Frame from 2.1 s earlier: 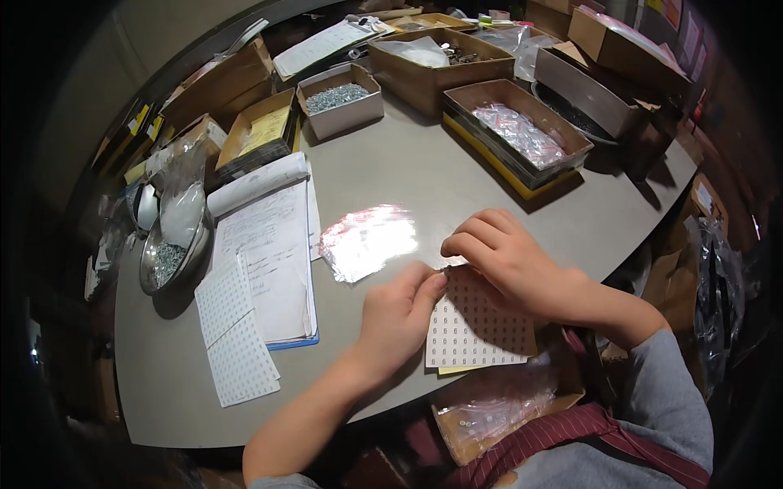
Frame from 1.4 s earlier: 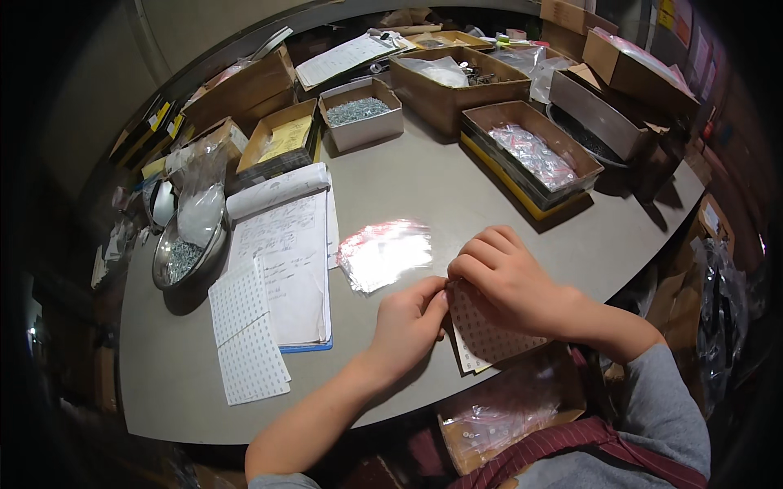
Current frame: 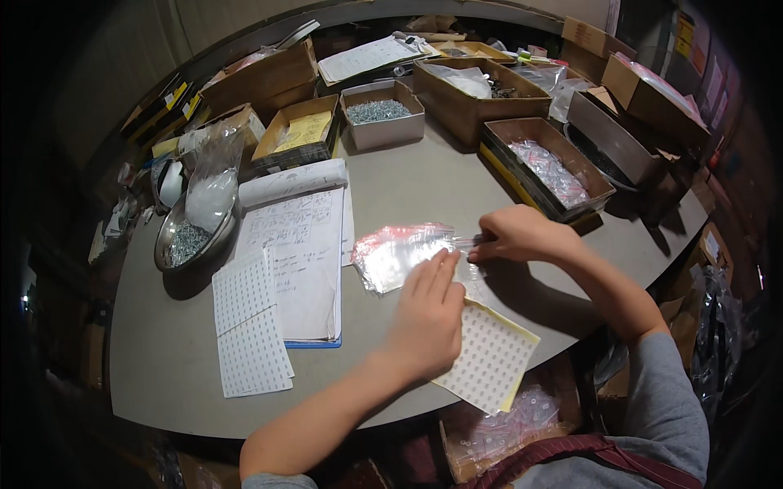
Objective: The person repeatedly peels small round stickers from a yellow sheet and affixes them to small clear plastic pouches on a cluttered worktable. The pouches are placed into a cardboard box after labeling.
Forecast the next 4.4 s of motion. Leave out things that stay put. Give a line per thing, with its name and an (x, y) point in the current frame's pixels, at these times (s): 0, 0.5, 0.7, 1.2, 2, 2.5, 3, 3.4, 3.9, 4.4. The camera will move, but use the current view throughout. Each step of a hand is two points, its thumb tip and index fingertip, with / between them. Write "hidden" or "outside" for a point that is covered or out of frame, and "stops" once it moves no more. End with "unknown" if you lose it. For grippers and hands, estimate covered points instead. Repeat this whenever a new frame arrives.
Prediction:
white sticker sheet with yellow backing: (485, 357) (489, 368) (482, 369) (466, 356) (462, 365) (490, 340) (504, 305) (487, 327) (494, 334) (484, 339)
small clear plastic pouch: (465, 263) (457, 265) (475, 273) (511, 300) (524, 410) hidden hidden hidden hidden hidden
left hand: (454, 311)/(455, 288) (461, 318)/(461, 303) (454, 317)/(459, 299) (443, 304)/(452, 276) (441, 314)/(440, 309) (442, 289)/(448, 285) (435, 272)/(454, 269) (464, 315)/(468, 302) (453, 287)/(463, 268) (463, 312)/(461, 289)
right hand: (476, 258)/(495, 239) (460, 255)/(457, 245) (470, 255)/(469, 234) (511, 292)/(511, 282) (535, 393)/(525, 389) (524, 353)/(515, 291) (527, 287)/(506, 285) (512, 309)/(494, 297) (542, 316)/(510, 309) (505, 308)/(495, 287)

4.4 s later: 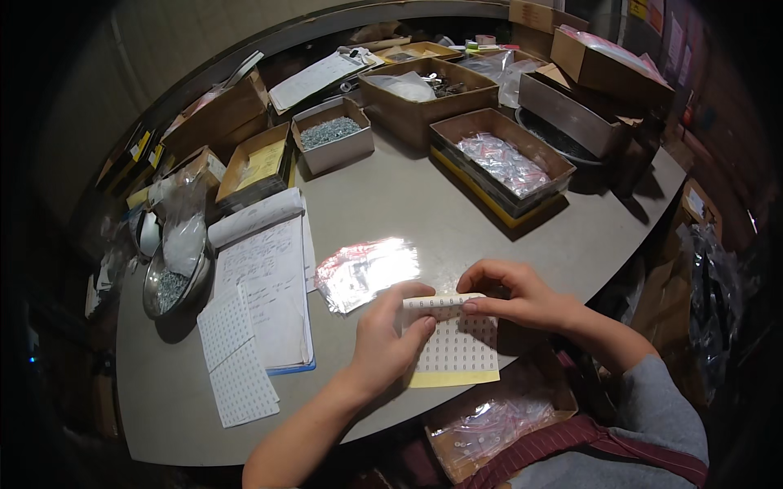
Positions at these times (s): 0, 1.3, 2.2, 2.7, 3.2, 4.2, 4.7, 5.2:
white sticker sheet with yellow backing: (455, 342) (444, 338) (452, 342) (453, 341) (455, 325) (463, 353) stops
small clear plastic pouch: hidden (400, 264) (398, 264) (444, 248) (460, 243) stops
left hand: (430, 318)/(425, 295) (417, 308)/(411, 298) (424, 316)/(418, 300) (428, 310)/(420, 297) (420, 303)/(418, 292) (428, 321)/(429, 308) (437, 326)/(431, 311) (430, 318)/(423, 305)
right hand: (471, 308)/(461, 289) (431, 258)/(432, 251) (417, 251)/(412, 236) (456, 240)/(463, 229) (455, 288)/(434, 272) (427, 255)/(430, 247) (433, 270)/(440, 254) (419, 264)/(418, 249)

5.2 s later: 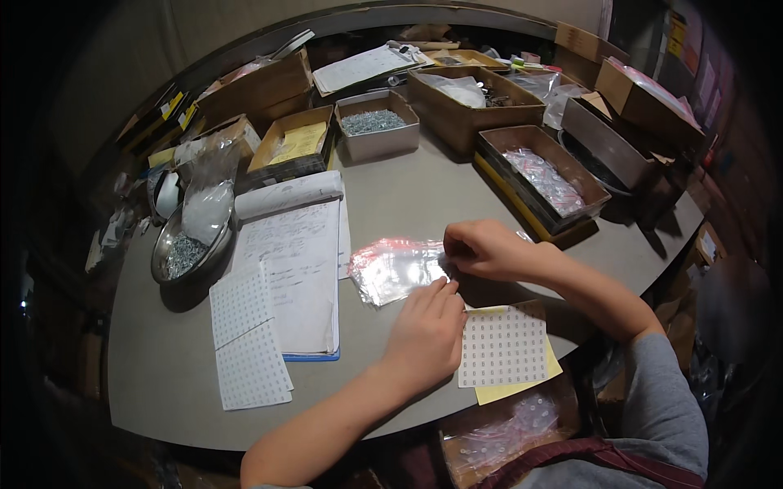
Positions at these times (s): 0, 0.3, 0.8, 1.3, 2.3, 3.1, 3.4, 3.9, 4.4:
white sticker sheet with yellow backing: (507, 350) (506, 351) (507, 350) (507, 356) (506, 345) (487, 353) (493, 360) (488, 353) (485, 358)
small clear plastic pouch: (443, 263) (482, 254) (494, 248) (494, 248) (494, 248) (494, 248) hidden hidden hidden
small clear plastic pouch: hidden hidden (449, 261) (450, 259) (482, 201) stops
small clear plastic pouch: hidden hidden hidden hidden hidden (447, 266) (461, 258) (481, 236) hidden
right hand: (455, 266)/(456, 252) (482, 253)/(490, 231) (483, 316)/(475, 301) (457, 258)/(457, 248) (513, 311)/(508, 299) (494, 325)/(484, 315) (466, 242)/(468, 239) (470, 238)/(490, 226) (458, 257)/(455, 245)

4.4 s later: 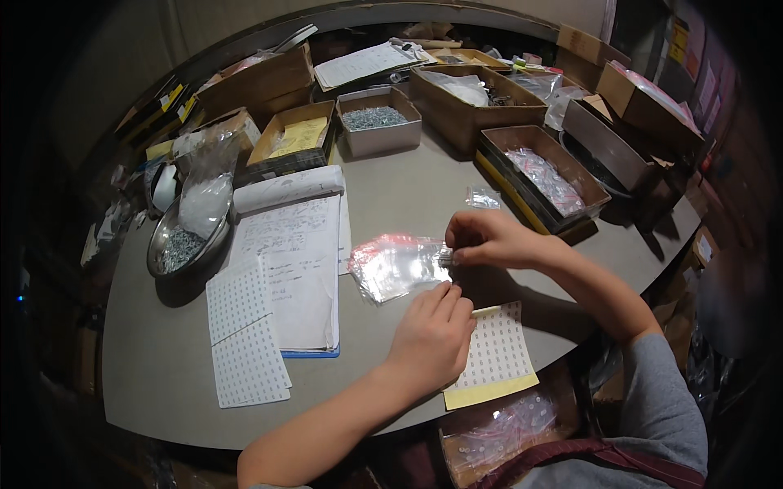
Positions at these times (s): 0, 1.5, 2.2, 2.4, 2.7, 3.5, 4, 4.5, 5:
white sticker sheet with yellow backing: (489, 355) (483, 344) (477, 340) (480, 346) (483, 345) (486, 348) (473, 341) (467, 356) (480, 369)
small clear plastic pouch: (448, 263) (473, 271) (473, 271) hidden hidden hidden hidden hidden hidden
small clear plastic pouch: hidden hidden (433, 261) (430, 259) (429, 261) (435, 262) (472, 254) (472, 254) hidden
small clear plastic pouch: hidden hidden hidden hidden hidden hidden hidden (410, 263) (447, 267)
left hand: (469, 326)/(462, 312) (460, 308)/(452, 308) (449, 304)/(447, 295) (447, 321)/(448, 301) (447, 322)/(448, 302) (455, 316)/(455, 315) (440, 313)/(445, 296) (445, 315)/(447, 305) (456, 336)/(458, 314)
right hand: (458, 254)/(455, 242) (510, 303)/(503, 286) (497, 279)/(494, 264) (450, 255)/(449, 246) (440, 255)/(450, 245) (444, 258)/(454, 241) (495, 299)/(493, 283) (492, 301)/(486, 293) (469, 273)/(465, 261)

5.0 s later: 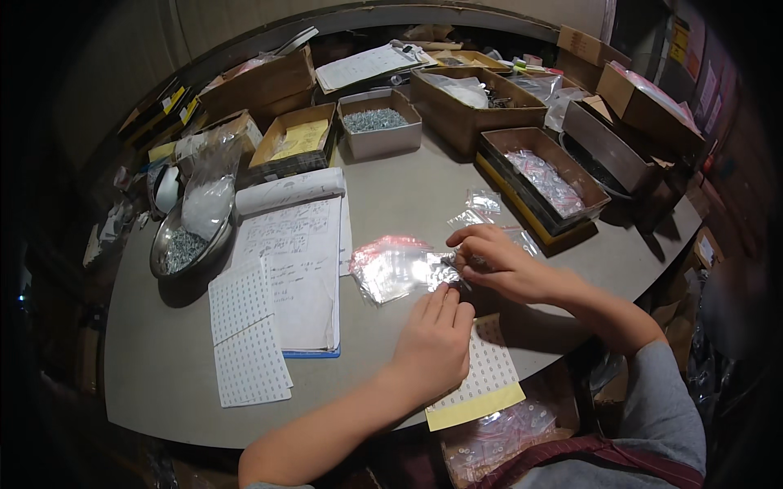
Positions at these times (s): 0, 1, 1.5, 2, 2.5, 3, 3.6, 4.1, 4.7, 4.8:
white sticker sheet with yellow backing: (478, 370) (483, 327) (479, 328) (488, 337) (479, 355) (479, 347) (499, 347) (504, 343) stops
small clear plastic pouch: (445, 269) (472, 260) (472, 260) (472, 260) (472, 260) (472, 260) hidden hidden hidden hidden
small clear plastic pouch: hidden hidden hidden hidden hidden (416, 264) (419, 265) (427, 266) (483, 256) (484, 254)
left hand: (455, 337)/(457, 316) (460, 301)/(450, 287) (453, 301)/(449, 300) (460, 307)/(462, 303) (459, 311)/(453, 307) (456, 303)/(445, 301) (462, 322)/(455, 313) (463, 321)/(456, 310) stops
right hand: (467, 275)/(464, 264) (500, 287)/(496, 270) (508, 302)/(496, 265) (511, 295)/(502, 282) (497, 315)/(486, 295) (494, 309)/(490, 300) (433, 269)/(438, 257) (441, 260)/(437, 247) (470, 262)/(473, 233) (477, 265)/(476, 243)

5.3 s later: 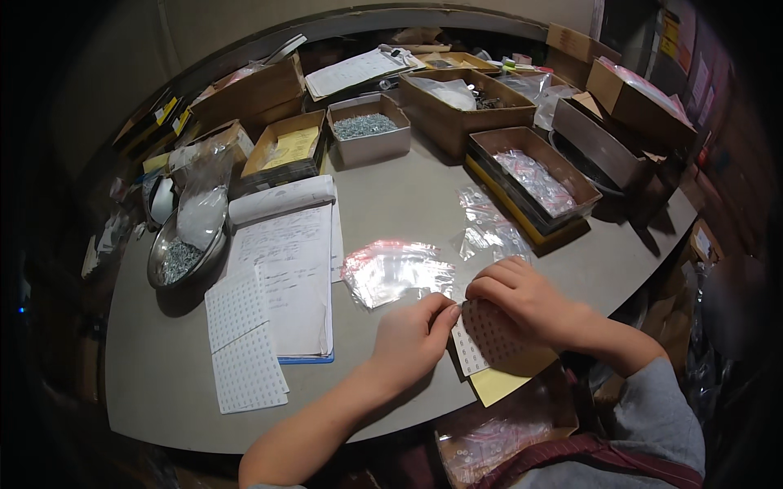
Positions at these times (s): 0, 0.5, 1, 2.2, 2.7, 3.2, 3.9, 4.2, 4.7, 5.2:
white sticker sheet with yellow backing: (499, 346) (492, 361) (511, 365) (499, 337) (498, 343) (477, 368) (484, 388) (484, 387) (478, 366) (462, 362)
small clear plastic pouch: (433, 274) (433, 274) (426, 271) (463, 258) (463, 258) (463, 258) hidden hidden hidden hidden
small clear plastic pouch: hidden hidden hidden hidden hidden (412, 268) (424, 278) (414, 277) (449, 283) (469, 291)
left hand: (454, 309)/(450, 312) (455, 322)/(453, 317) (467, 338)/(464, 325) (451, 305)/(446, 301) (447, 304)/(443, 303) (447, 309)/(444, 307) (468, 327)/(464, 322) (468, 326)/(465, 320) (441, 316)/(434, 300) (424, 306)/(422, 294)
right hand: (490, 311)/(475, 293) (492, 308)/(484, 292) (430, 264)/(432, 255) (469, 258)/(470, 239) (476, 317)/(464, 296) (484, 334)/(470, 320) (438, 247)/(443, 233) (403, 257)/(402, 246) (431, 262)/(435, 210) (493, 272)/(490, 233)

